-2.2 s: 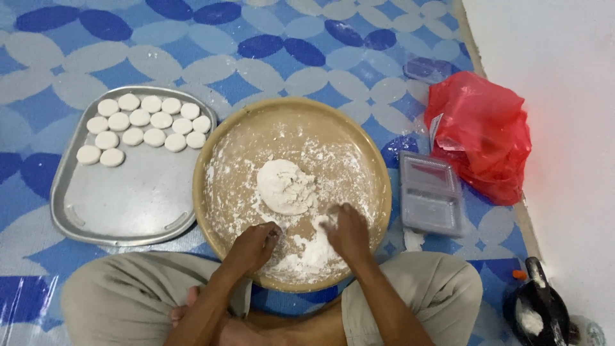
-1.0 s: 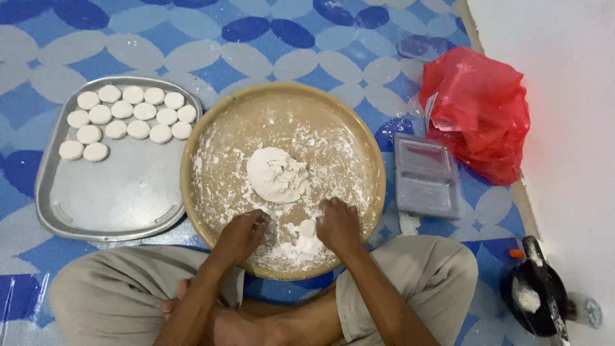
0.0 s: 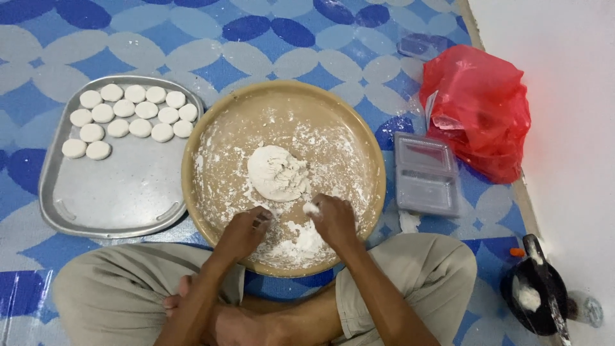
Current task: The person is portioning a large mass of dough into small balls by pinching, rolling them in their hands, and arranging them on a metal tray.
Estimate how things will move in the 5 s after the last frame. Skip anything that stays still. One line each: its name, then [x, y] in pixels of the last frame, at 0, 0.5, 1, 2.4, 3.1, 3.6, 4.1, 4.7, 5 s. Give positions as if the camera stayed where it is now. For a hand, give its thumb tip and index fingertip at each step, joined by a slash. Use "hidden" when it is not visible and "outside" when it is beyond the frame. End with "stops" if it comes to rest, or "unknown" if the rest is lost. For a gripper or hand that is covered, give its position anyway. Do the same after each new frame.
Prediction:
small white dough disc: [310, 209] [291, 213] [290, 214] [278, 213] [290, 224] [290, 216] [282, 211] [270, 209] [274, 208]
left hand: [266, 225]/[271, 220] [284, 213]/[286, 216] [290, 206]/[286, 217] [288, 214]/[288, 216] [289, 217]/[295, 226] [283, 210]/[288, 210] [275, 207]/[279, 206] [268, 204]/[270, 200] [271, 205]/[274, 199]
right hand: [309, 216]/[315, 207] [288, 226]/[294, 202] [284, 226]/[283, 199] [282, 225]/[286, 191] [283, 239]/[282, 205] [285, 231]/[284, 204] [286, 220]/[283, 202] [285, 234]/[275, 220] [280, 234]/[276, 205]

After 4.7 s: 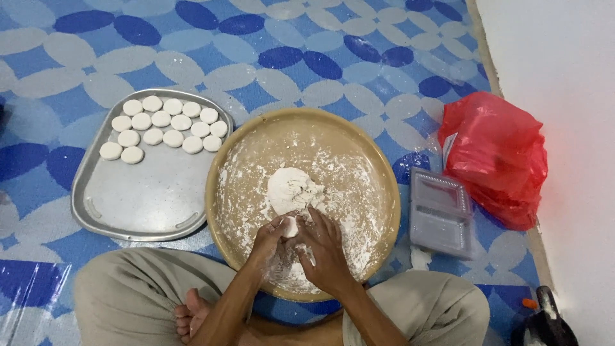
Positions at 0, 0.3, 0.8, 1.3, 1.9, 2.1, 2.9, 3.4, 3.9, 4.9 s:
small white dough disc: [289, 227] [293, 227] [310, 232] [312, 242] [310, 233] [308, 232] [308, 236] [304, 232] stops
left hand: [288, 222]/[289, 218] [290, 224]/[293, 218] [305, 234]/[309, 234] [311, 247]/[312, 239] [304, 233]/[306, 231] [300, 229]/[305, 231] [303, 225]/[308, 225] [303, 233]/[303, 226] [305, 233]/[303, 225] [303, 235]/[299, 220]
right hand: [303, 254]/[294, 239] [298, 253]/[297, 224] [306, 248]/[312, 219] [302, 260]/[304, 225] [301, 246]/[307, 222] [309, 243]/[307, 222] [298, 248]/[302, 224] [299, 246]/[300, 219] [307, 237]/[307, 219] [313, 235]/[307, 221]

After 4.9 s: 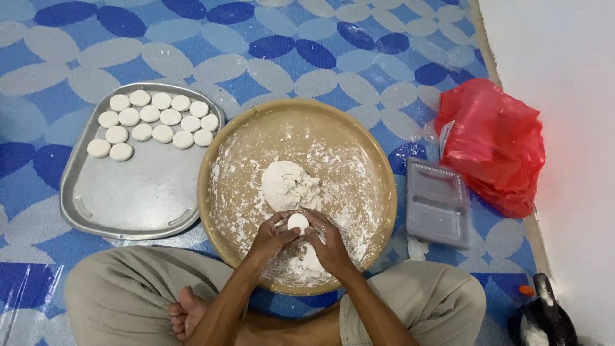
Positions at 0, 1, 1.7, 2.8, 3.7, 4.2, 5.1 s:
small white dough disc: [298, 224] [298, 234] [307, 223] [271, 212] [277, 220] [270, 221] [220, 186]
left hand: [298, 230]/[294, 214] [297, 225]/[298, 228] [296, 225]/[300, 228] [264, 224]/[264, 212] [270, 223]/[268, 217] [264, 215]/[267, 214] [223, 190]/[215, 182]
right hand: [308, 230]/[302, 216] [293, 246]/[294, 222] [311, 232]/[311, 215] [276, 213]/[278, 212] [284, 227]/[285, 213] [279, 235]/[269, 217] [228, 194]/[237, 185]

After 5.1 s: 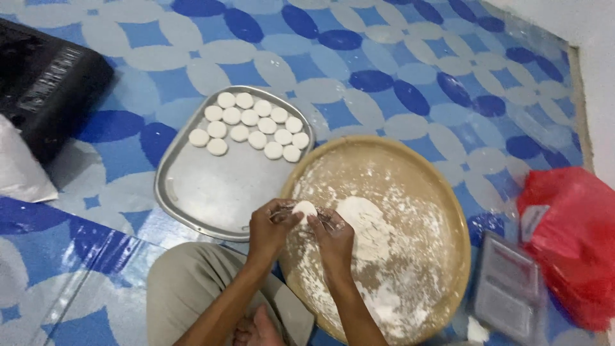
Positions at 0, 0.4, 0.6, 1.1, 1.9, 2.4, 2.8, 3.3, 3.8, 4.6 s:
small white dough disc: [305, 211] [260, 171] [251, 158] hidden hidden [236, 153] stops
left hand: [307, 217]/[299, 206] [256, 177]/[252, 164] [247, 161]/[242, 148] [259, 188]/[248, 157] [265, 192]/[252, 151] [246, 185]/[225, 143] [253, 207]/[237, 165] [288, 208]/[299, 167] [350, 255]/[369, 202] [353, 248]/[361, 195]
right hand: [309, 220]/[317, 213] [260, 177]/[266, 172] [254, 160]/[258, 159] [267, 167]/[261, 159] [326, 213]/[322, 201] [401, 260]/[404, 244] [397, 264]/[398, 252] [366, 246]/[386, 217] [365, 232]/[376, 220] [396, 289]/[399, 257]

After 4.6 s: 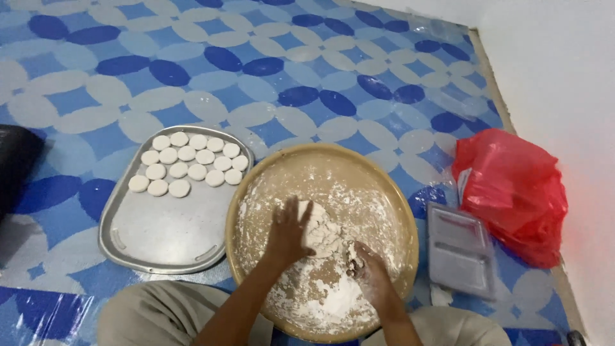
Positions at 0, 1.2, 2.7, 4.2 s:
small lump of dough: [354, 255] [358, 257] [341, 221] hidden
left hand: [315, 254]/[310, 202] [327, 273]/[329, 238] [299, 253]/[302, 239] [343, 290]/[343, 251]
right hand: [357, 281]/[353, 250] [368, 250]/[360, 247] [340, 228]/[344, 216] [346, 270]/[337, 256]

